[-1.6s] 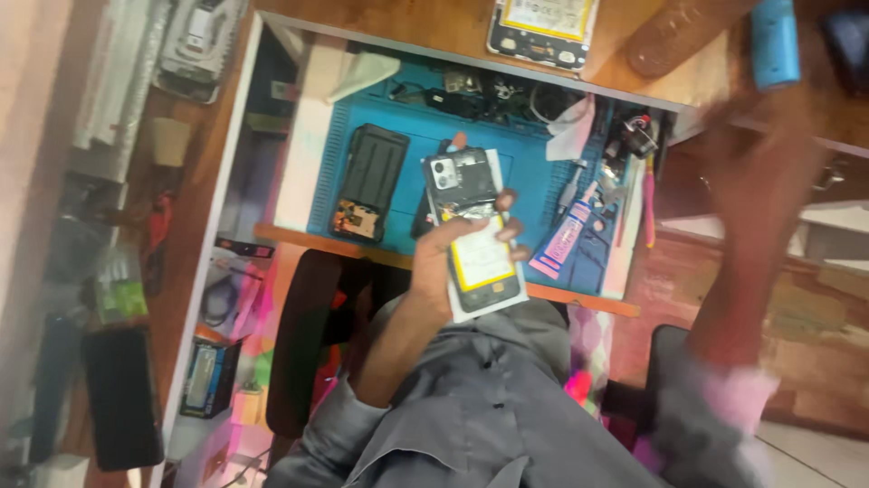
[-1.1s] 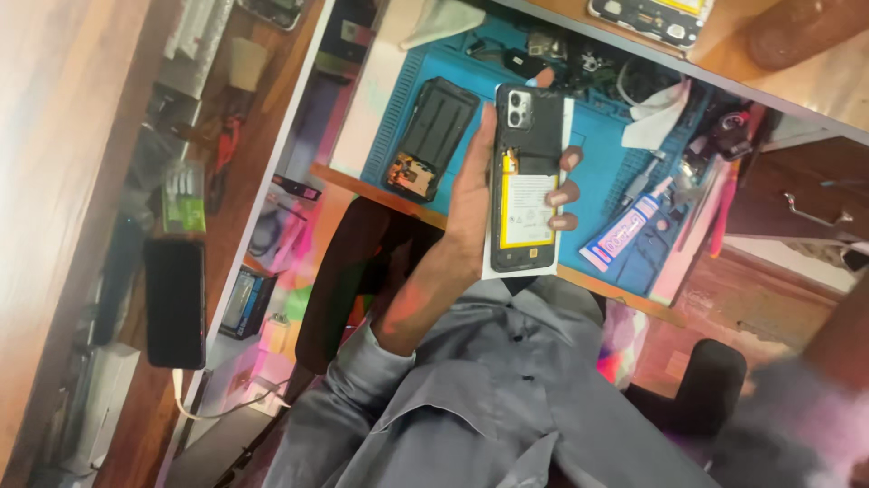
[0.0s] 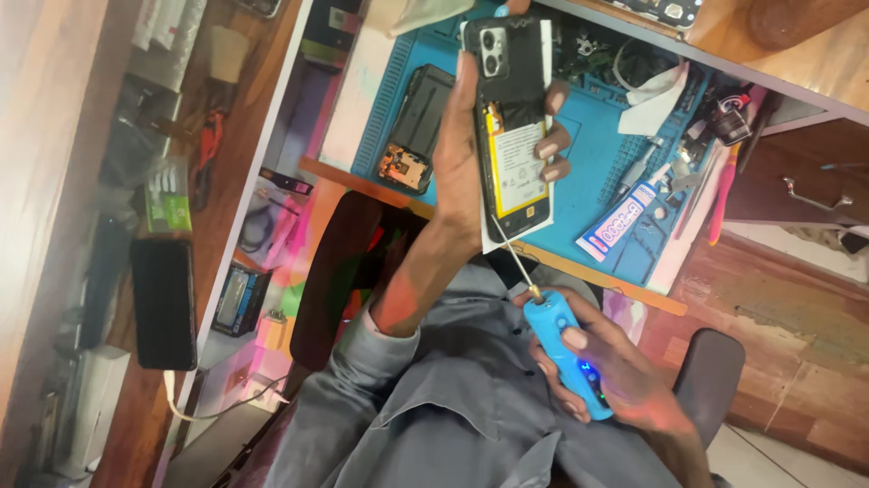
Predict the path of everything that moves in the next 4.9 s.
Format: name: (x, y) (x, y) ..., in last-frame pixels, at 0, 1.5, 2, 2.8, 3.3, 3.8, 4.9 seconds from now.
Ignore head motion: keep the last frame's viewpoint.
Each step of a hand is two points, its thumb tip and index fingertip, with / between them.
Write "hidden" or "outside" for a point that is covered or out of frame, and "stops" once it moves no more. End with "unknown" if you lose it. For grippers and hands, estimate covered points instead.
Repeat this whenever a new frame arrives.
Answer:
opened phone with yellow-edged battery on white backing: (513, 130) (530, 203) (525, 208) (521, 217) (522, 218) (520, 219) (517, 223)
blue electric rotary tool with metal rod: (566, 354) (565, 340) (559, 332) (578, 315) (581, 314) (588, 307) (589, 292)
left hand: (454, 65)/(533, 84) (538, 116)/(611, 133) (538, 125)/(607, 147) (541, 140)/(608, 165) (537, 140)/(607, 167) (528, 135)/(602, 167) (523, 145)/(596, 170)
right hand: (566, 328)/(520, 305) (561, 330)/(527, 308) (558, 322)/(529, 295) (571, 305)/(544, 280) (576, 303)/(548, 280) (585, 296)/(557, 275) (578, 287)/(566, 259)

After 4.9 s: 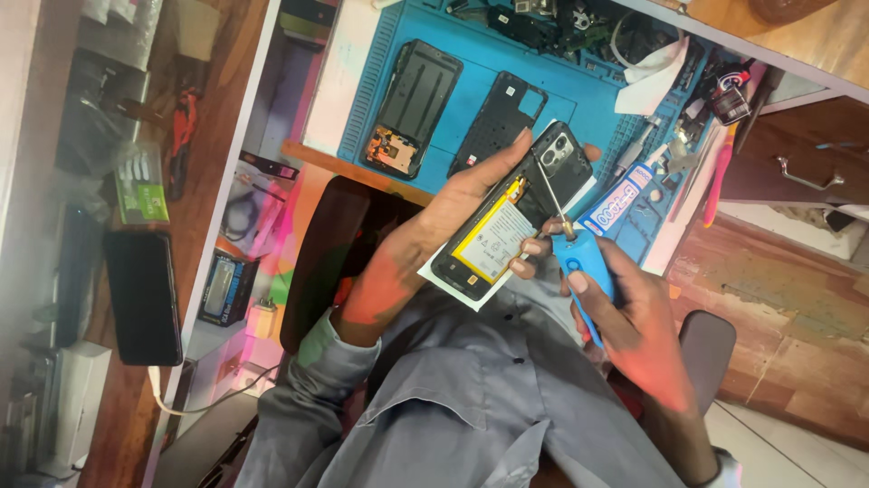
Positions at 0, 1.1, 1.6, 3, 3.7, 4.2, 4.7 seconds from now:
opened phone with yellow-edged battery on white backing: (511, 213) (531, 203) (526, 203) (502, 190) (513, 210) (503, 238) (495, 249)
blue electric rotary tool with metal rod: (585, 285) (578, 300) (563, 299) (578, 301) (604, 288) (631, 267) (628, 269)
left hand: (516, 130)/(593, 157) (481, 141)/(552, 108) (480, 160)/(537, 113) (430, 149)/(502, 96) (484, 159)/(538, 108) (492, 150)/(575, 162) (517, 178)/(571, 183)
right hand: (573, 278)/(562, 250) (566, 302)/(557, 260) (550, 300)/(544, 260) (557, 308)/(574, 239) (581, 298)/(602, 218) (615, 289)/(616, 211) (613, 291)/(609, 214)

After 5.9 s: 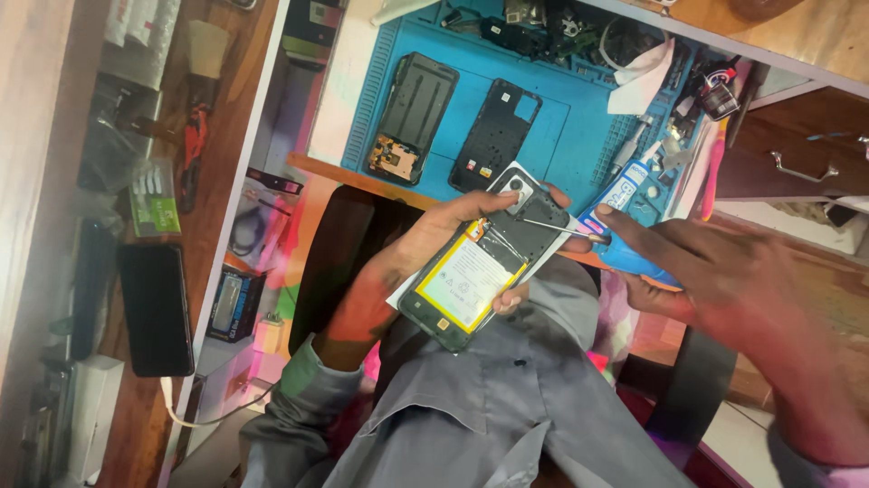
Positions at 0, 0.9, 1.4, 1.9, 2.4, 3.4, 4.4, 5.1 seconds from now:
opened phone with yellow-edged battery on white backing: (482, 259) (484, 275) (472, 273) (467, 276) (468, 281) (465, 278) (478, 208) (492, 214)
blue electric rotary tool with metal rod: (637, 262) (659, 248) (654, 231) (652, 210) (652, 192) (644, 195) (566, 318) (564, 307)
left hand: (509, 200)/(559, 211) (518, 219)/(568, 238) (506, 220)/(564, 247) (503, 228)/(555, 254) (505, 238)/(558, 268) (499, 233)/(555, 253) (430, 150)/(498, 100) (458, 152)/(515, 118)
right hand: (628, 285)/(609, 216) (655, 266)/(618, 213) (656, 254)/(623, 203) (642, 241)/(606, 192) (641, 231)/(593, 185) (631, 223)/(583, 187) (569, 308)/(544, 273) (555, 287)/(531, 273)

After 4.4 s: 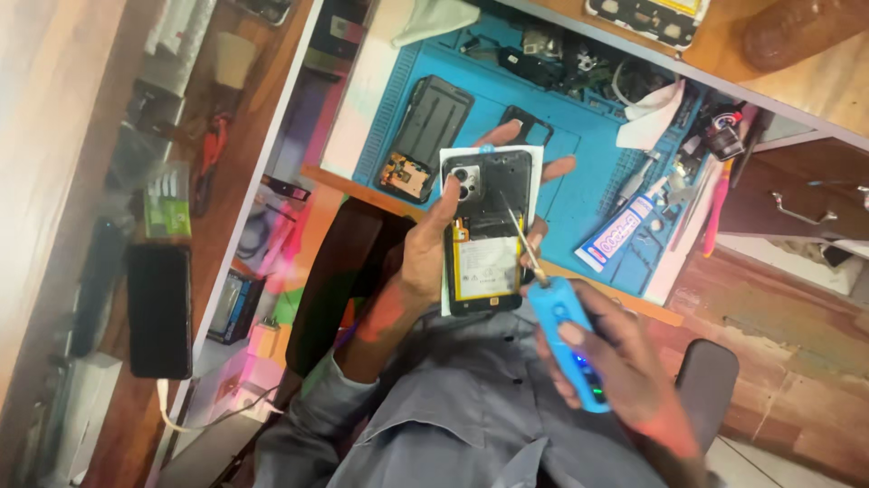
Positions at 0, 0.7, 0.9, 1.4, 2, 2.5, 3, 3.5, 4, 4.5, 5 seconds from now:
opened phone with yellow-edged battery on white backing: (487, 232) (500, 239) (505, 243) (506, 253) (506, 269) (503, 274) (498, 279) (492, 282) stops
blue electric rotary tool with metal rod: (566, 343) (564, 331) (567, 330) (577, 321) (587, 305) (602, 289) (621, 285) (619, 293) stops
left hand: (445, 174)/(512, 128) (470, 177)/(528, 147) (479, 183)/(534, 162) (491, 189)/(546, 173) (500, 201)/(553, 197) (502, 206)/(557, 212) (504, 214)/(563, 227) (504, 215)/(560, 232) stops
right hand: (570, 334)/(546, 296) (557, 312)/(533, 296) (560, 311)/(537, 296) (565, 309)/(551, 299) (573, 309)/(570, 276) (584, 305)/(580, 253) (609, 309)/(612, 262) (604, 320)/(598, 265) (611, 318)/(599, 273) (606, 315)/(607, 278) (600, 314)/(604, 272)

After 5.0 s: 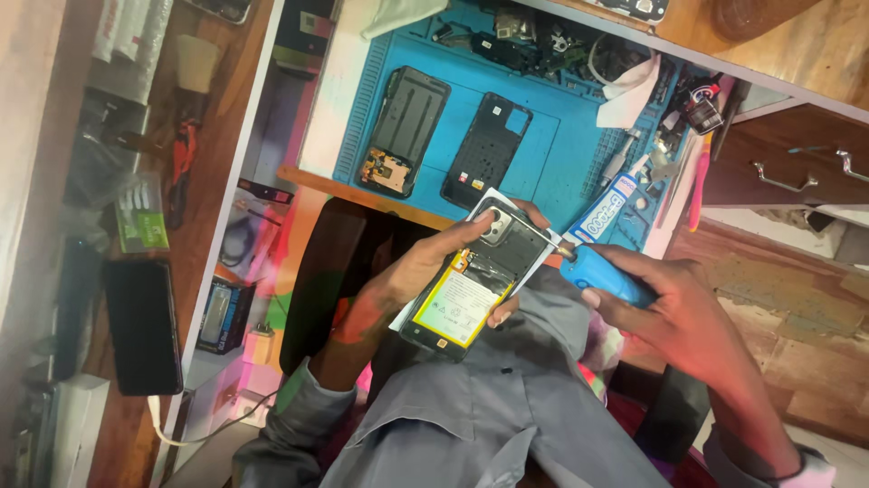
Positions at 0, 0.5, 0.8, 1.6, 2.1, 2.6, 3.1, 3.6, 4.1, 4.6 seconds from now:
opened phone with yellow-edged battery on white backing: (474, 278) (476, 279) (479, 278) (479, 280) (483, 282) (486, 285) (486, 283) (481, 277) (485, 272) (491, 272)
blue electric rotary tool with metal rod: (607, 278) (609, 277) (609, 279) (604, 284) (616, 282) (623, 284) (617, 282) (620, 289) (613, 300) (586, 299)
left hand: (486, 209)/(541, 224) (489, 210)/(544, 229) (491, 210)/(545, 224) (494, 216)/(546, 229) (504, 227)/(558, 223) (511, 236)/(563, 234) (507, 230)/(555, 235) (494, 218)/(547, 223) (493, 218)/(546, 209) (493, 214)/(545, 207)
right hand: (591, 301)/(593, 258) (592, 302)/(594, 256) (589, 302)/(593, 256) (587, 303)/(591, 258) (600, 311)/(598, 257) (605, 307)/(606, 261) (599, 308)/(599, 256) (601, 312)/(605, 264) (601, 315)/(594, 277) (571, 311)/(567, 270)

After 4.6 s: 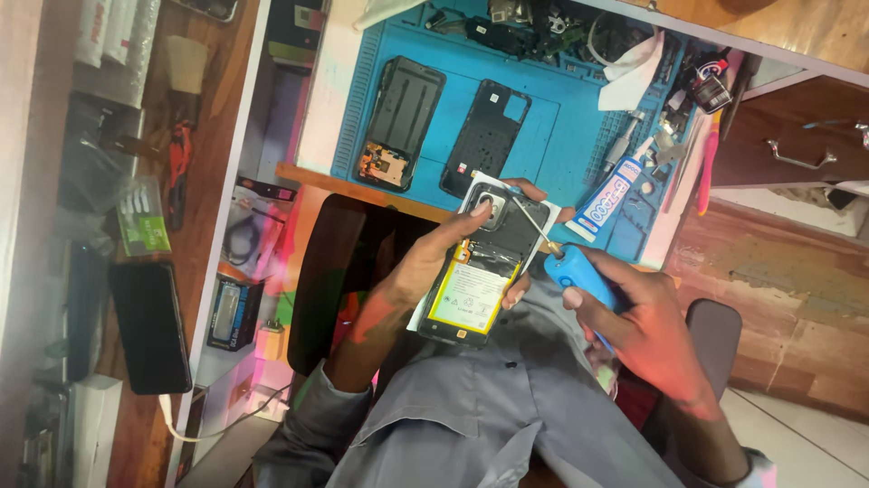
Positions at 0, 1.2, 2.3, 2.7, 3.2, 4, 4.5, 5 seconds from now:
opened phone with yellow-edged battery on white backing: (482, 262) (483, 260) (487, 253) (488, 252) (489, 251) (481, 218) (491, 224) (456, 173)
blue electric rotary tool with metal rod: (582, 286) (591, 293) (598, 292) (583, 289) (594, 287) (582, 312) (579, 299) (581, 326)
left hand: (481, 202)/(536, 193) (483, 200)/(533, 193) (480, 196)/(544, 170) (482, 189)/(549, 172) (485, 193)/(553, 176) (446, 140)/(534, 113) (464, 146)/(547, 125) (396, 110)/(467, 64)
right hand: (567, 298)/(563, 257) (580, 302)/(573, 271) (582, 293)/(575, 255) (566, 289)/(562, 248) (577, 287)/(571, 251) (567, 312)/(556, 272) (565, 289)/(554, 259) (565, 316)/(547, 275)

